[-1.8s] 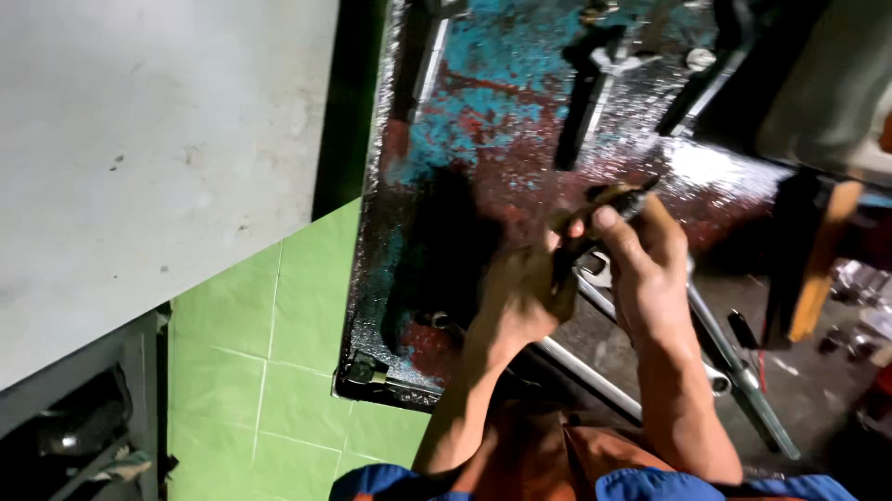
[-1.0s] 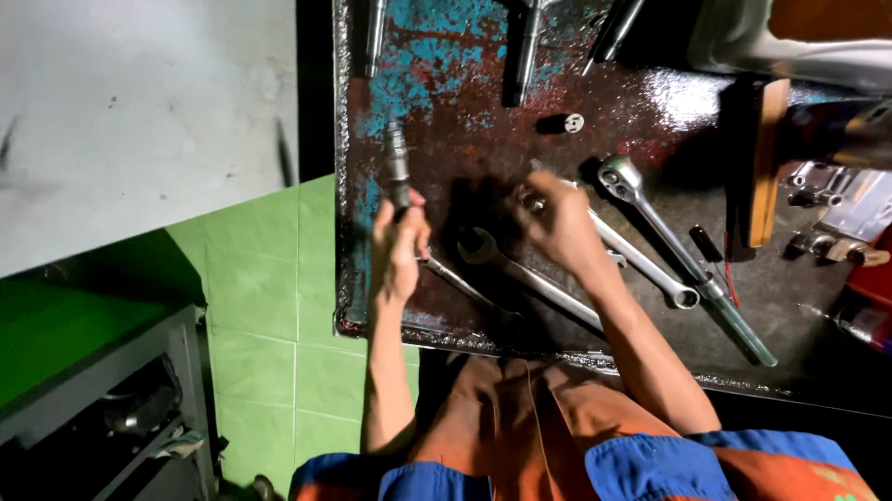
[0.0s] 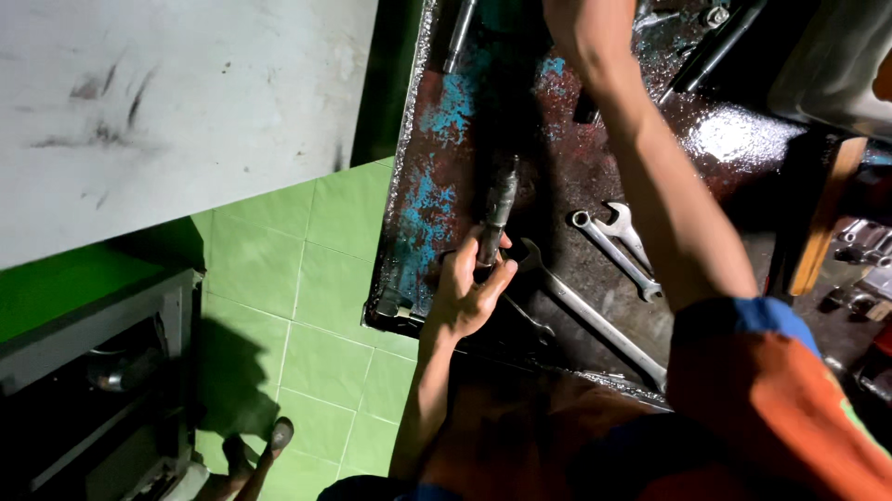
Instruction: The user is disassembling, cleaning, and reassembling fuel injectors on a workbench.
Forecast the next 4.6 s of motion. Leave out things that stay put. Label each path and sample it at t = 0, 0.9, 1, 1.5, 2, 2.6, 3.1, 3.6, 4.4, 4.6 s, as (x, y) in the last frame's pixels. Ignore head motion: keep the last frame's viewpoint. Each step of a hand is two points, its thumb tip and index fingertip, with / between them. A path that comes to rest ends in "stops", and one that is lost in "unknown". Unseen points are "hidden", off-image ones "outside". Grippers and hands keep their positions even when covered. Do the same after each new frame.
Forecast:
steel fuel injector: (498, 216) (604, 247) (601, 253) (543, 287) (541, 275) (557, 270) (583, 286) (589, 289) (568, 271) (574, 324)
medium combination wrench: (638, 250) (638, 250) (638, 250) (638, 250) (635, 283) (650, 287) (640, 295) (662, 311) (824, 283) (613, 343)
left hand: (512, 269)/(507, 248) (603, 296)/(590, 287) (594, 293)/(581, 282) (541, 350)/(550, 295) (536, 329)/(541, 292) (543, 319)/(542, 292) (576, 319)/(573, 298) (570, 329)/(574, 302) (547, 317)/(554, 294) (555, 335)/(565, 297)
right hand: (554, 27)/(555, 17) (633, 229)/(623, 217) (633, 232)/(625, 223) (666, 314)/(683, 283) (652, 348)/(669, 340) (655, 352)/(665, 350) (659, 347)/(669, 301) (659, 367)/(659, 325) (787, 371)/(772, 321) (648, 374)/(653, 321)

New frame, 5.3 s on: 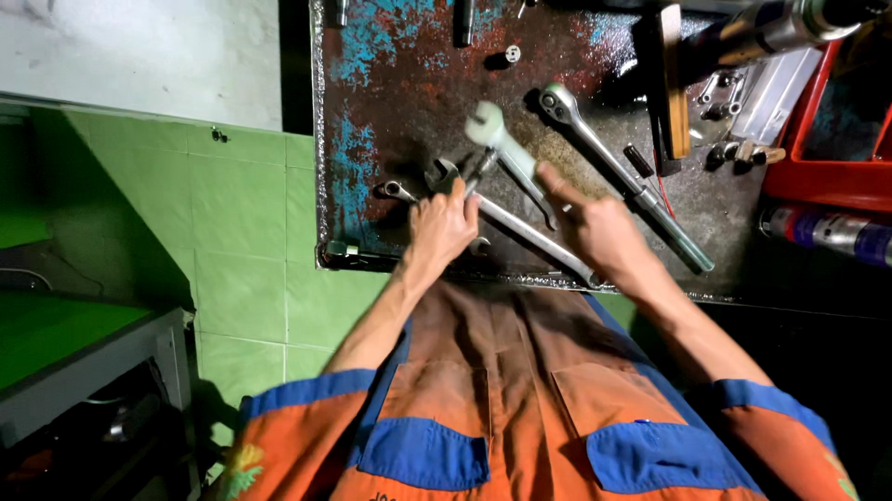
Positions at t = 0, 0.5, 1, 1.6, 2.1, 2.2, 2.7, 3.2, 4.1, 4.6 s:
steel fuel injector: (477, 174) (463, 192) (469, 202) (420, 196) (385, 177) (378, 169) (411, 166) (445, 185) (448, 178) (435, 178)
medium combination wrench: (527, 171) (505, 177) (558, 174) (586, 179) stops
large combination wrench: (521, 230) (521, 230) (521, 230) (513, 210) (560, 196) stops
short combination wrench: (534, 198) (534, 198) (534, 198) (534, 198) (534, 198) (534, 198) (534, 198) (557, 157) (565, 97) (446, 157)
thin combination wrench: (414, 202) (414, 202) (414, 202) (414, 202) (427, 206) (434, 209) (456, 240) (463, 252) stops
left hand: (476, 201)/(461, 188) (474, 216)/(454, 215) (480, 253)/(474, 227) (427, 262)/(436, 214) (401, 241)/(403, 195) (397, 233)/(397, 189) (418, 223)/(425, 188) (445, 211)/(433, 202) (446, 201)/(437, 209) (430, 201)/(423, 207)
right hand: (572, 217)/(548, 187) (536, 222)/(527, 192) (575, 211)/(576, 187) (521, 233)/(511, 222) (473, 241)/(465, 210) (475, 246)/(471, 220) (478, 264)/(487, 260) (572, 187)/(575, 172) (584, 115)/(581, 98) (463, 160)/(466, 175)

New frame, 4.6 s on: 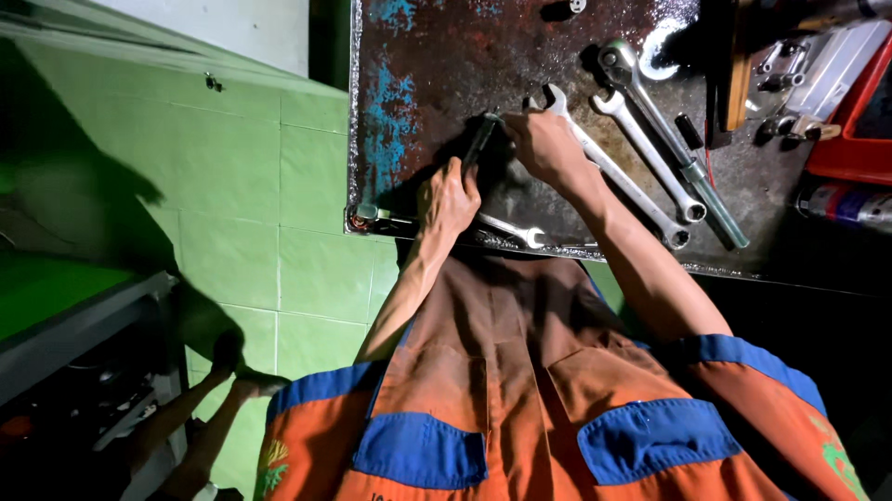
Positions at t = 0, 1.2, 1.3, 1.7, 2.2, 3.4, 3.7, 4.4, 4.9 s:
steel fuel injector: (478, 145) (485, 154) (480, 147) (485, 136) (477, 124) (469, 120) stops
medium combination wrench: (648, 156) (648, 156) (648, 156) (648, 156) (757, 141) (871, 154) (770, 161) (712, 179) (703, 165)
large combination wrench: (616, 174) (616, 174) (616, 174) (616, 174) (616, 174) (616, 174) (675, 143) (692, 152) (692, 152)
short combination wrench: (505, 121) (504, 135) (506, 127) (551, 146) hidden (544, 140) (541, 141) (530, 142) (539, 127)
left hand: (472, 170)/(463, 176) (448, 184)/(453, 172) (475, 167)/(467, 173) (494, 139)/(485, 115) (494, 116)/(486, 120) (483, 106)/(483, 130) (485, 106)/(483, 130) (481, 103)/(477, 131) (482, 105)/(473, 134)
right hand: (512, 127)/(513, 143) (519, 125)/(524, 139) (511, 126)/(517, 136) (609, 192)/(615, 168) (689, 202)/(688, 184) (639, 166)/(625, 201) (684, 139)/(672, 165) (739, 189)/(740, 189) (699, 227)/(726, 208)

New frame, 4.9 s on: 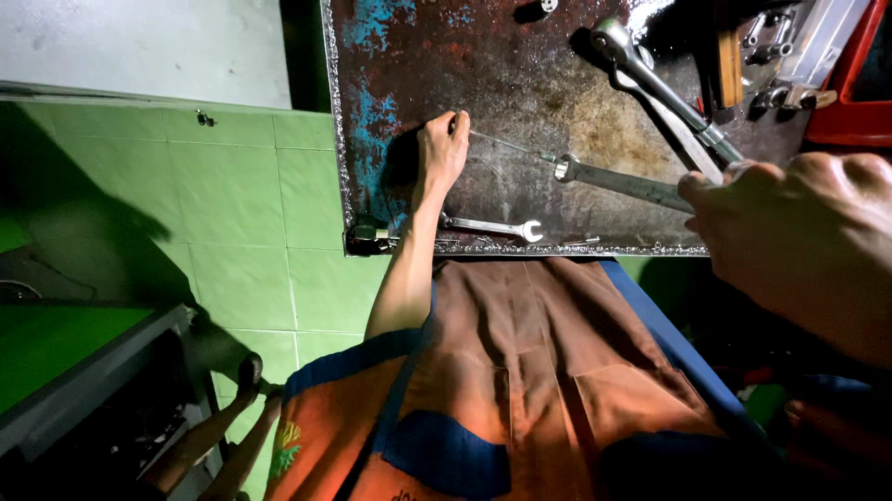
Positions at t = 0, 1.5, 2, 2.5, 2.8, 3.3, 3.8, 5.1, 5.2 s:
steel fuel injector: (453, 127) (485, 145) (489, 154) (497, 132) (468, 94) (502, 155) (499, 154) stops
medium combination wrench: (655, 192) (668, 196) (677, 206) (667, 196) (595, 218) (669, 178) (596, 130) stops
short combination wrench: (509, 145) (536, 160) (545, 168) (547, 148) (506, 148) (550, 174) (528, 163) (560, 179) (560, 177)
left hand: (464, 112)/(459, 141) (488, 126)/(490, 149) (496, 124)/(488, 151) (505, 121)/(501, 143) (503, 105)/(500, 124) (514, 132)/(507, 140) (518, 136)/(509, 140) (508, 135)/(503, 157) (505, 135)/(504, 153)
right hand: (691, 217)/(717, 195) (744, 254)/(730, 204) (762, 263)/(760, 252) (702, 264)/(737, 237) (677, 283)/(690, 292) (704, 225)/(727, 223) (543, 178)/(531, 158) (594, 150)/(599, 140) (607, 176)/(625, 144)

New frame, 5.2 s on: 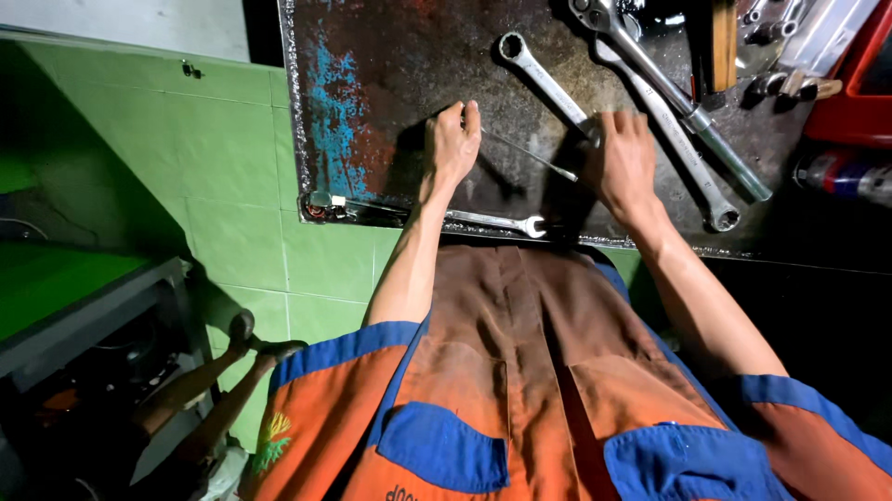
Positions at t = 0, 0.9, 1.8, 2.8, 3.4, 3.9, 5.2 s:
medium combination wrench: (569, 106) (637, 199) (613, 212) (599, 96) (579, 84) (579, 84) (632, 200)
short combination wrench: (527, 154) (517, 147) (509, 153) (517, 146) (503, 140) (530, 149) (515, 145)
right hand: (580, 157)/(601, 123) (674, 227)/(690, 231) (662, 245)/(687, 242) (626, 168)/(637, 135) (524, 160)/(518, 159) (564, 119)/(571, 112) (696, 246)/(713, 222)

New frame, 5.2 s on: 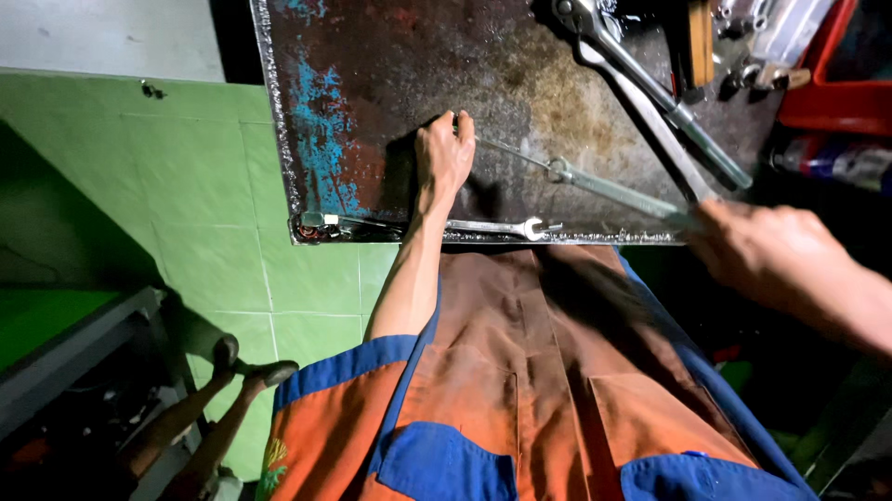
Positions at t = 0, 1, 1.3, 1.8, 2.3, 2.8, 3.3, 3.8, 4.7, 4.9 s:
steel fuel injector: (456, 127) (452, 133) (455, 133) (459, 132) (459, 124) (473, 138) (444, 158) (478, 111) (481, 65) (475, 80)
medium combination wrench: (634, 199) (667, 189) (595, 109) (584, 104) stops
short combination wrench: (511, 150) (507, 153) (509, 155) (491, 160) (499, 139) (507, 151) (509, 95) hidden hidden hidden
left hand: (461, 111)/(457, 139) (461, 118)/(456, 134) (463, 120)/(458, 134) (474, 114)/(452, 114) (467, 104)/(467, 123) (479, 117)/(473, 128) (464, 201)/(424, 175) (475, 152)/(467, 161) (487, 89)/(474, 93) (478, 139)/(498, 119)
right hand: (700, 240)/(714, 215) (699, 220)/(721, 212) (617, 171)/(625, 132) (502, 177)/(500, 175) (515, 153)/(512, 154) (521, 184)/(512, 155) (509, 131)/(508, 108) outside/(500, 42) outside/(464, 3) outside/(467, 25)

